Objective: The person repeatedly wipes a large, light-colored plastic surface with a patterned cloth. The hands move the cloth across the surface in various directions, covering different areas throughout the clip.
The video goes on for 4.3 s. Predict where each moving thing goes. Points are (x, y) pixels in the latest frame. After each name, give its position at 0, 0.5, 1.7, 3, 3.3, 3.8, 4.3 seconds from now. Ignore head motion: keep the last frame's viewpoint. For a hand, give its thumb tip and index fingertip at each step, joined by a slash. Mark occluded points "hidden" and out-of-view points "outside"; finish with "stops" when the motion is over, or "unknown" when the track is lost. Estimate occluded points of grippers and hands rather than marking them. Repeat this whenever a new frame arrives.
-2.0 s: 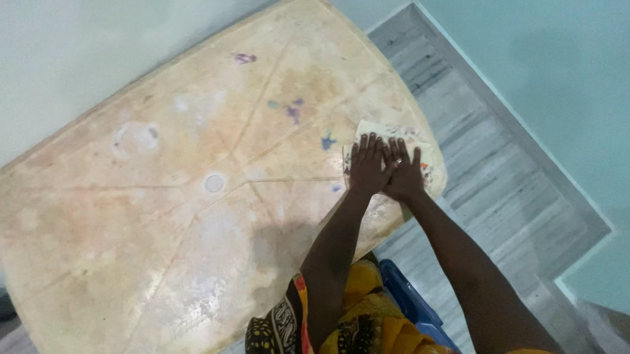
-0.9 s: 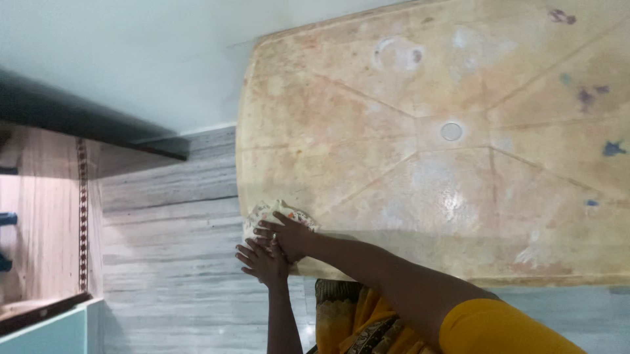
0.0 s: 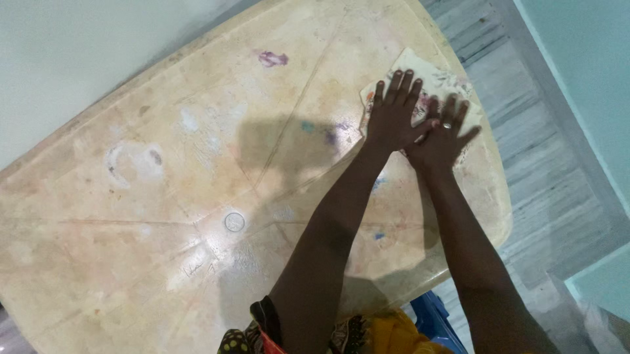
cream floral patterned cloth: (418, 103) (290, 121) (396, 75) (153, 341) (245, 264) (326, 23) (501, 191)
left hand: (433, 120)/(417, 78) (299, 126)/(265, 100) (413, 95)/(397, 54) (169, 349)/outside (265, 278)/(226, 269) (341, 21)/outside (512, 219)/(519, 184)
right hand: (403, 129)/(433, 99) (284, 150)/(294, 106) (389, 99)/(415, 63) outside (254, 297)/(233, 265) (324, 46)/outside (483, 213)/(523, 191)

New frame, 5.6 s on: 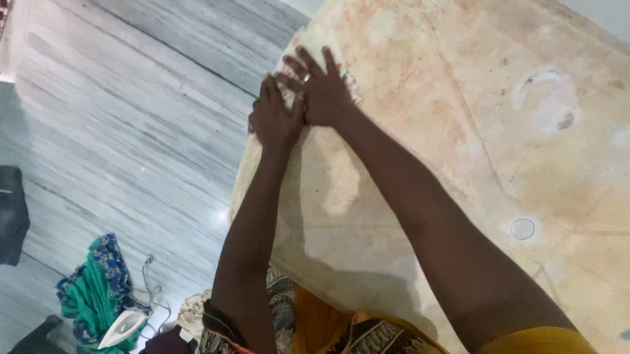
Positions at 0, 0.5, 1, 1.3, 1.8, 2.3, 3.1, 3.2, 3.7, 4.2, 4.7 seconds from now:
cream floral patterned cloth: (307, 84) (351, 184) outside outside (461, 224) (265, 189) outside outside outside (344, 270) (312, 250)
left hand: (303, 94)/(269, 75) (354, 197)/(327, 171) outside outside (456, 247)/(458, 207) (257, 208)/(235, 175) outside outside outside (336, 296)/(334, 254) (296, 287)/(296, 235)
right hand: (292, 108)/(278, 71) (344, 214)/(340, 181) (611, 351)/outside outside (436, 240)/(464, 213) (245, 223)/(244, 182) (606, 330)/outside outside outside (316, 300)/(338, 262) (290, 295)/(304, 252)

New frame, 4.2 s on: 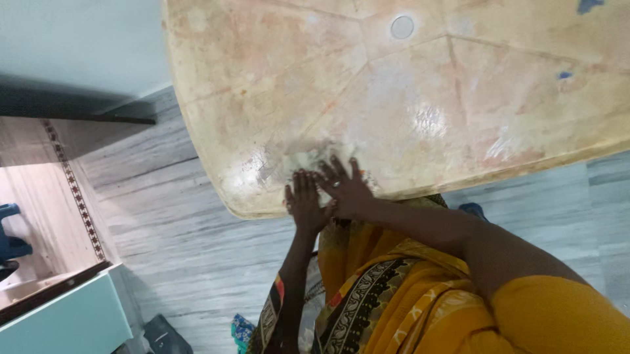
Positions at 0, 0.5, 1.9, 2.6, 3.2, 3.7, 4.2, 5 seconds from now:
cream floral patterned cloth: (325, 177) (296, 184) (479, 110) (247, 179) (496, 52) outside (406, 37) (268, 173)
left hand: (335, 199)/(308, 173) (312, 219)/(278, 184) (450, 145)/(455, 107) (249, 199)/(228, 187) (477, 74)/(481, 38) outside (392, 54)/(390, 24) (260, 190)/(259, 186)
right hand: (323, 212)/(316, 176) (308, 226)/(287, 188) (454, 145)/(463, 108) (249, 200)/(232, 183) (482, 76)/(495, 42) outside (397, 53)/(406, 24) (257, 188)/(252, 178)

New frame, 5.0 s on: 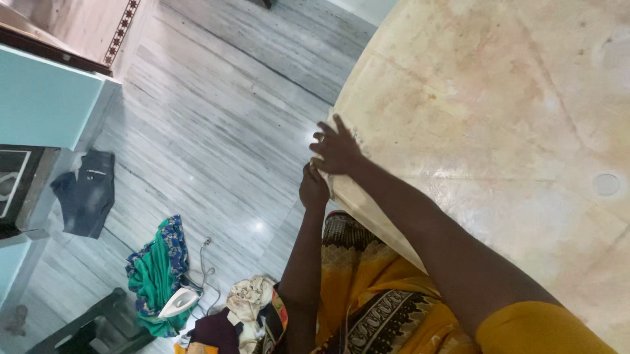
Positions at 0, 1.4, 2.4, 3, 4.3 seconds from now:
cream floral patterned cloth: (333, 155) (471, 255) (615, 300) outside (350, 224)
left hand: (313, 165)/(310, 161) (445, 272)/(456, 244) (584, 318)/(616, 296) outside (347, 260)/(340, 221)
right hand: (316, 162)/(315, 149) (447, 283)/(474, 250) (575, 317)/(613, 299) outside (341, 264)/(349, 227)

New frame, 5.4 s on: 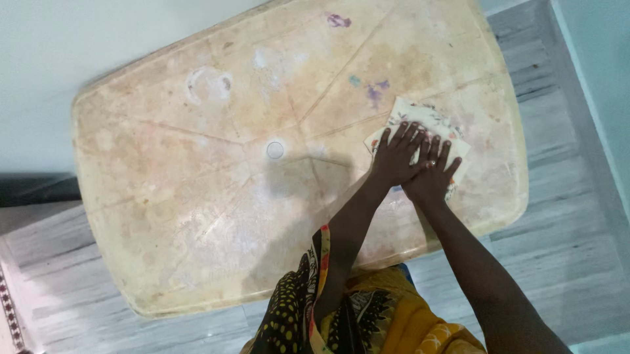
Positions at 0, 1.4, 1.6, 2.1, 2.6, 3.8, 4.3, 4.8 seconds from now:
cream floral patterned cloth: (417, 144) (278, 94) (370, 33) (445, 138) (234, 93) (310, 196) (313, 224) (159, 264)
left hand: (426, 164)/(420, 133) (296, 102)/(265, 85) (388, 52)/(360, 22) (451, 169)/(448, 133) (248, 104)/(227, 83) (341, 212)/(309, 190) (336, 247)/(308, 224) (173, 266)/(147, 264)
right hand: (403, 166)/(426, 141) (296, 113)/(278, 84) (377, 58)/(372, 22) (424, 161)/(446, 124) (246, 122)/(239, 85) (337, 222)/(316, 199) (331, 253)/(313, 226) (179, 275)/(147, 264)

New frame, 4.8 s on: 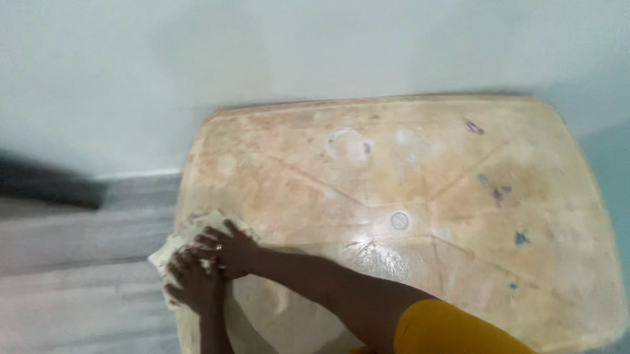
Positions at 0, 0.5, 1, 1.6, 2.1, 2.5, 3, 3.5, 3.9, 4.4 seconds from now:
cream floral patterned cloth: (202, 254) (278, 120) (482, 109) (619, 263) (418, 69) (231, 66) (198, 201) (297, 236) (459, 222) (417, 239)
left hand: (214, 260)/(186, 251) (285, 132)/(269, 112) (490, 124)/(482, 101) (623, 289)/outside (422, 87)/(419, 62) (227, 67)/(221, 50) (187, 216)/(180, 208) (308, 248)/(291, 235) (451, 246)/(448, 216) (406, 265)/(401, 234)
right hand: (218, 272)/(193, 251) (279, 144)/(278, 119) (470, 133)/(486, 109) (586, 271)/outside (406, 98)/(423, 72) (233, 92)/(232, 58) (199, 224)/(182, 200) (320, 265)/(305, 240) (453, 260)/(460, 231) (404, 272)/(410, 238)

